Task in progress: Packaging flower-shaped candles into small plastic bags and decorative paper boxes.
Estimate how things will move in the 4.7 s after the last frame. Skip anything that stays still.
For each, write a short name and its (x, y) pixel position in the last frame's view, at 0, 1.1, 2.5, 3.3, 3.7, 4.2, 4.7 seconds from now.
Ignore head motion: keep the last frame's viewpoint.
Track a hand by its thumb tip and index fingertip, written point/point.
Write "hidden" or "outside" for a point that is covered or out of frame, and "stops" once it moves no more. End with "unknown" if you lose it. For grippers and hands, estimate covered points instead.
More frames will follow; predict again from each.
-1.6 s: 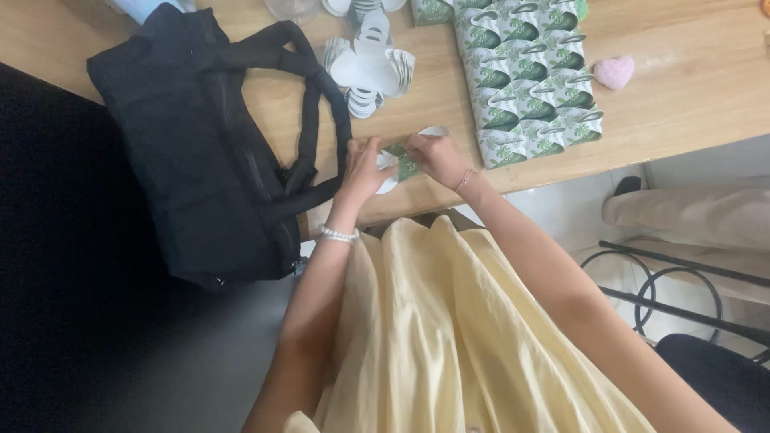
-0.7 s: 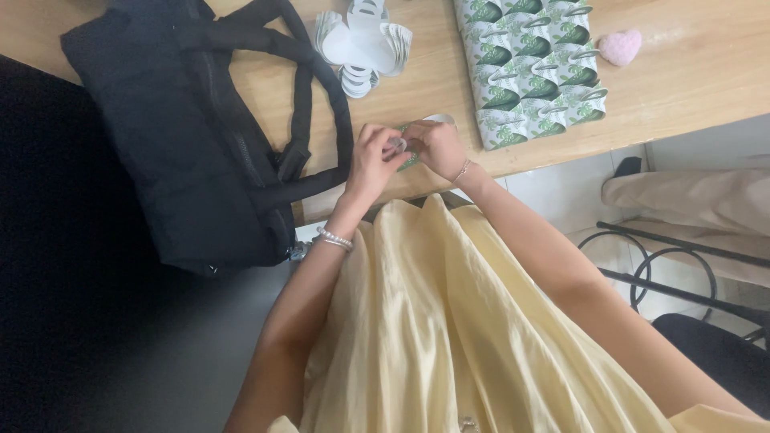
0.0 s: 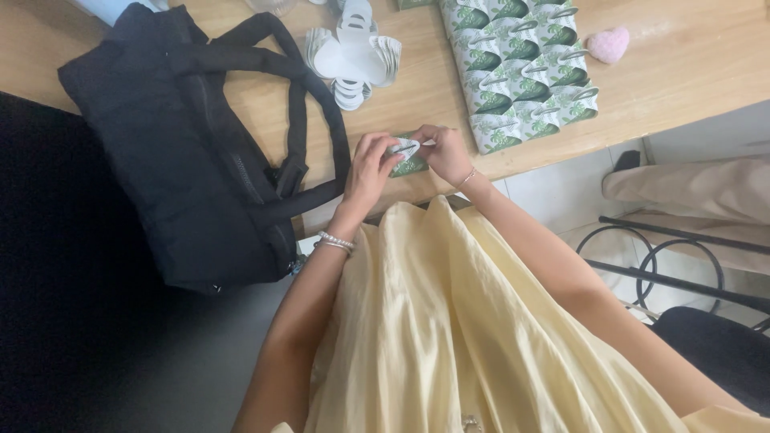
green leaf-print paper box: (408, 155) (402, 158) (393, 160) (380, 146) (440, 47) (429, 4) (424, 5)
left hand: (401, 157)/(396, 142) (404, 161)/(396, 153) (406, 182)/(395, 141) (416, 168)/(377, 119) (463, 84)/(434, 27) (439, 131)/(422, 98) (462, 106)/(455, 72)
right hand: (414, 151)/(411, 142) (442, 150)/(445, 132) (407, 166)/(400, 157) (423, 142)/(413, 131) (487, 12)/(483, 3) outside outside

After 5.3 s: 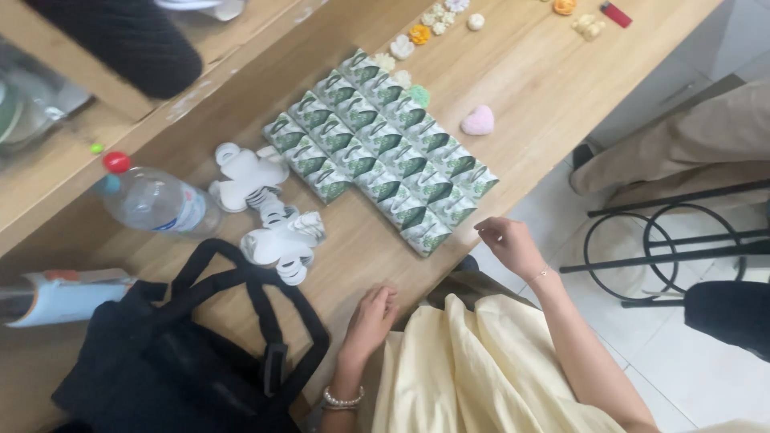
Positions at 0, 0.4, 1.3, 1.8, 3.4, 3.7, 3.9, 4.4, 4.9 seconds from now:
left hand: (396, 306)/(394, 293) (528, 250)/(523, 239) outside outside unknown
right hand: (486, 233)/(477, 227) (623, 205)/(616, 198) outside outside outside outside outside outside outside

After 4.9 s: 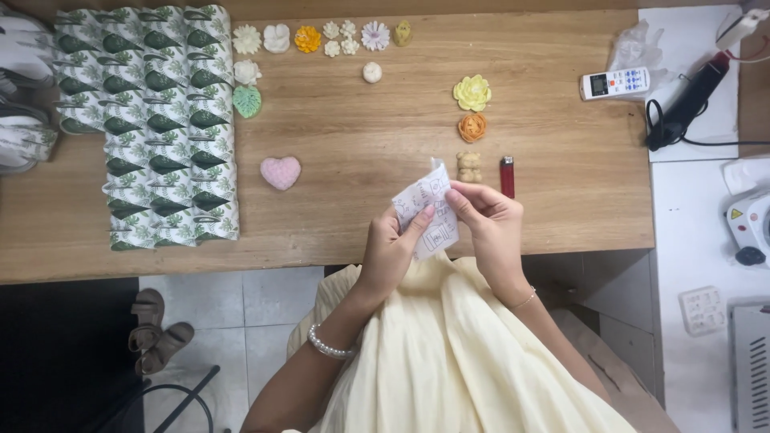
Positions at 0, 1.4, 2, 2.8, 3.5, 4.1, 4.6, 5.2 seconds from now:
small printed plastic bag: (428, 210) (303, 223) (288, 234) (314, 209) (323, 228) (330, 217) (330, 222) (327, 214)
left hand: (428, 211)/(435, 199) (294, 239)/(295, 222) (288, 253)/(298, 246) (317, 246)/(307, 207) (331, 261)/(324, 177) (337, 249)/(320, 178) (345, 250)/(327, 180) (347, 238)/(319, 175)
right hand: (448, 197)/(446, 182) (320, 230)/(318, 217) (306, 242)/(314, 229) (324, 233)/(321, 216) (329, 238)/(315, 232) (346, 220)/(329, 202) (346, 232)/(330, 221) (345, 220)/(330, 206)

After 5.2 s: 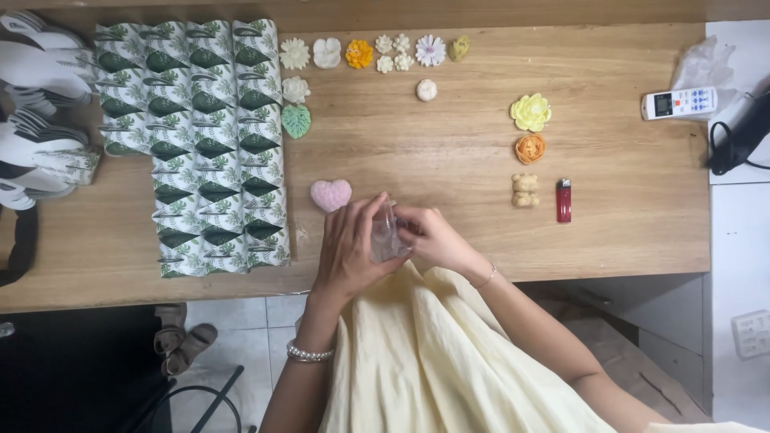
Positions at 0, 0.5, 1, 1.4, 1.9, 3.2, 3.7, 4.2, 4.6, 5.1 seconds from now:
small printed plastic bag: (386, 232) (389, 234) (391, 236) (393, 238) (358, 224) (354, 224) (356, 229) (347, 222) (363, 218) (373, 230)
small white flower candle: (403, 63) (403, 63) (403, 63) (403, 63) (403, 63) (409, 60) (402, 105) (402, 123) (404, 182) (377, 219)
left hand: (407, 256)/(381, 194) (410, 263)/(390, 198) (407, 262)/(396, 200) (408, 260)/(397, 204) (378, 238)/(357, 189) (371, 240)/(344, 193) (374, 246)/(347, 196) (381, 238)/(334, 181) (390, 241)/(355, 171) (386, 256)/(374, 191)
right hand: (402, 235)/(384, 220) (398, 240)/(382, 227) (400, 239)/(388, 230) (399, 238)/(390, 229) (411, 158)/(399, 145) (397, 90)/(392, 59) (396, 136)/(384, 111) (407, 137)/(398, 121) (410, 191)/(407, 158) (393, 222)/(388, 203)

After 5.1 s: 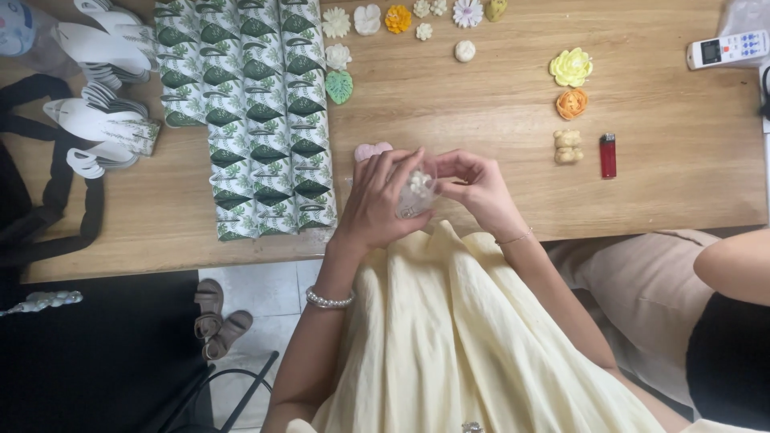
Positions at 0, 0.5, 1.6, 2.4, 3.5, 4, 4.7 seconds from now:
small printed plastic bag: (416, 192) (434, 207) (464, 234) (447, 188) (442, 196) (448, 205) (447, 212)
small white flower candle: (419, 183) (426, 214) hidden hidden (446, 236) (450, 230) hidden
left hand: (430, 218)/(420, 149) (447, 238)/(438, 159) (474, 235)/(478, 224) (441, 196)/(443, 177) (449, 215)/(445, 186) (437, 205)/(431, 181) (454, 226)/(421, 170)
right hand: (436, 186)/(430, 166) (440, 209)/(433, 189) (472, 233)/(470, 217) (467, 205)/(463, 189) (470, 220)/(487, 175) (472, 206)/(473, 178) (475, 190)/(472, 183)

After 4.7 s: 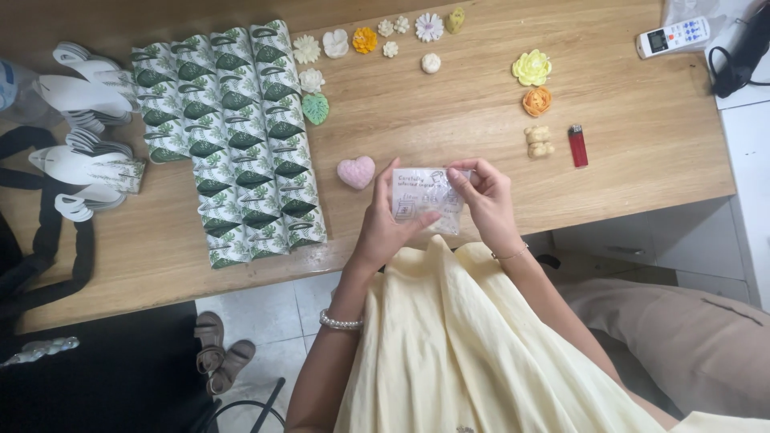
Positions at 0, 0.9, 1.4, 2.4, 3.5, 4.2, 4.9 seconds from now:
small printed plastic bag: (427, 198) (418, 173) (431, 177) (423, 191) (310, 270) (205, 275) (184, 252)
small white flower candle: hidden (422, 193) (437, 194) hidden (311, 264) (204, 269) (185, 245)
left hand: (434, 211)/(398, 160) (433, 210)/(419, 163) (438, 210)/(419, 146) (419, 200)/(394, 187) (308, 284)/(315, 278) (85, 322)/(83, 311) (68, 189)/(50, 183)
right hand: (451, 175)/(448, 169) (441, 204)/(432, 174) (447, 206)/(443, 160) (441, 197)/(439, 187) (328, 260)/(317, 253) (208, 264)/(210, 266) (192, 244)/(195, 245)

